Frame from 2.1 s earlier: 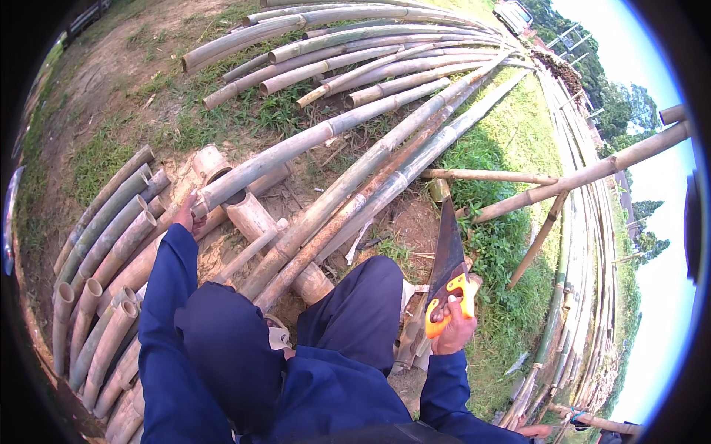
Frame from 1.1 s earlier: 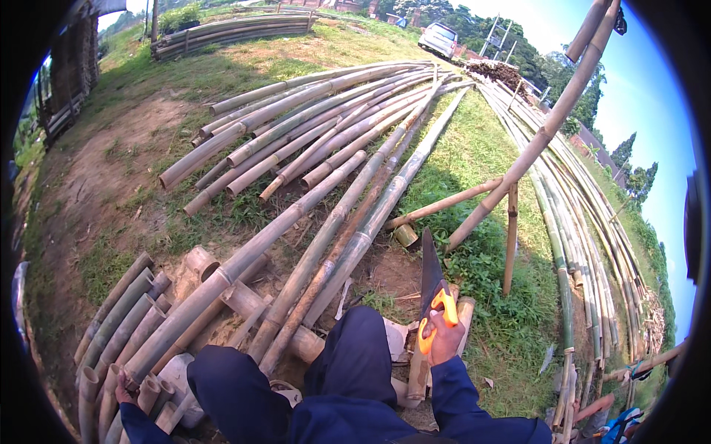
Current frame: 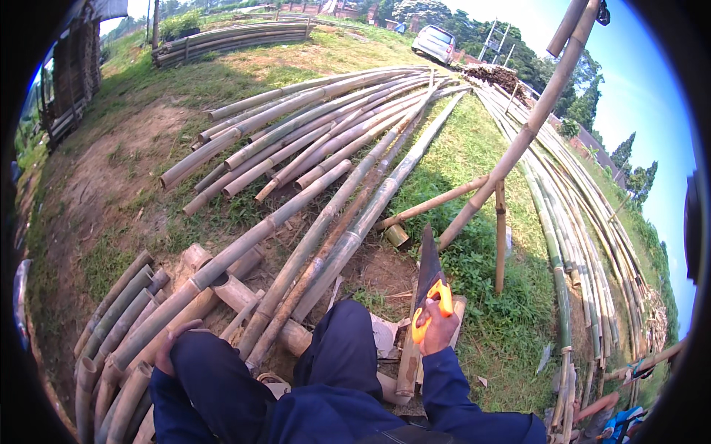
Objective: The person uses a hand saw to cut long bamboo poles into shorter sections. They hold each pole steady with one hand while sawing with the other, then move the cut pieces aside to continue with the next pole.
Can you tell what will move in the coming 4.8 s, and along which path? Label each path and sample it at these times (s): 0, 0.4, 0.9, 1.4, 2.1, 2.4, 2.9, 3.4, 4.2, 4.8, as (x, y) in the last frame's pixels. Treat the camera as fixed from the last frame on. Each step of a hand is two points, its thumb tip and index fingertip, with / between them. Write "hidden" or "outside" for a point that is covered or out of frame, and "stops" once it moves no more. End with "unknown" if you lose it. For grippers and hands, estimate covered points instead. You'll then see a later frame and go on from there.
hand saw with orange handle: (430, 284) (426, 278) (427, 277) (422, 278) (431, 282) (420, 288) (420, 280) (425, 277) (427, 285) (444, 284)
long grey-green bamboo pole: (228, 258) (228, 258) (225, 261) (224, 260) (223, 264) (208, 273) (221, 268) (220, 267) (209, 285) (210, 273)
left hand: (175, 330)/(196, 321) (185, 297)/(186, 290) (215, 314)/(198, 292) (210, 311)/(195, 287) (215, 312)/(196, 290) (204, 306)/(183, 288) (195, 311)/(178, 292) (192, 311)/(177, 291) (162, 347)/(146, 328) (163, 341)/(144, 317)

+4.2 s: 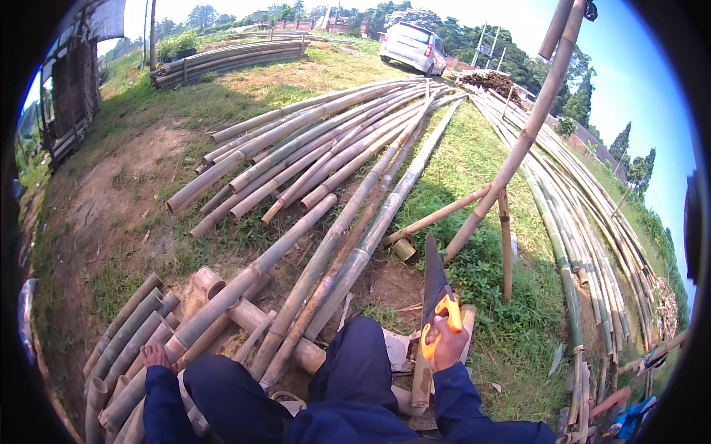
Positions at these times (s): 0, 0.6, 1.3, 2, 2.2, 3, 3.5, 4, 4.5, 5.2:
hand saw with orange handle: (438, 294) (454, 292) (437, 286) (435, 287) (426, 285) (433, 289) (428, 290) (425, 291) (410, 297) (429, 280)
long grey-green bamboo pole: (220, 303) (220, 292) (217, 295) (205, 305) stops
thin split bamboo stick: (244, 351) (244, 351) (244, 351) (244, 351) (244, 351) (197, 402) (199, 394) (202, 397) (142, 358) (154, 345)
left hand: (175, 365)/(158, 347) (175, 359)/(155, 336) (179, 357)/(155, 334) (172, 367)/(165, 357) (190, 391)/(176, 382) (238, 384)/(224, 372) (227, 378)/(211, 368) (221, 386)/(217, 379) (164, 356)/(144, 348) (162, 352)/(147, 345)
right hand: (437, 318)/(441, 316) (450, 315)/(453, 314) (438, 311)/(442, 310) (436, 310)/(440, 310) (430, 307)/(433, 304) (450, 299)/(449, 306) (447, 290)/(449, 302) (442, 288)/(444, 300) (428, 294)/(429, 306) (437, 302)/(440, 305)

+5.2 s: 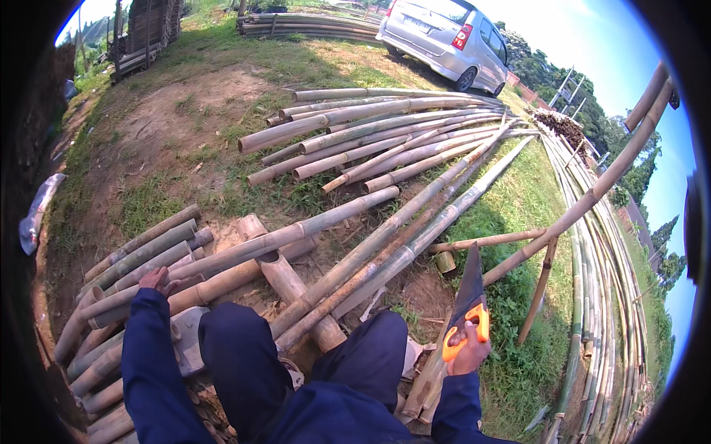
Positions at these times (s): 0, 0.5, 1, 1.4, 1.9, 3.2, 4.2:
hand saw with orange handle: (470, 300) (473, 299) (432, 281) (334, 267) (308, 263) (284, 259) (250, 260)
long grey-green bamboo pole: (242, 253) (242, 253) (242, 253) (242, 253) (241, 258) (249, 264) (233, 270)
thin split bamboo stick: (173, 276) (171, 273) (174, 272) (174, 274) (176, 275) (175, 289) (170, 291)
left hand: (176, 285)/(163, 274) (177, 282)/(163, 271) (181, 279)/(166, 270) (189, 276)/(176, 261) (240, 273)/(227, 244) (214, 288)/(204, 271) (218, 284)/(208, 270)
right hand: (470, 322)/(471, 326) (472, 322)/(473, 327) (444, 326)/(445, 328) (358, 310)/(361, 313) (323, 301)/(326, 302) (295, 306)/(299, 303) (265, 303)/(272, 305)

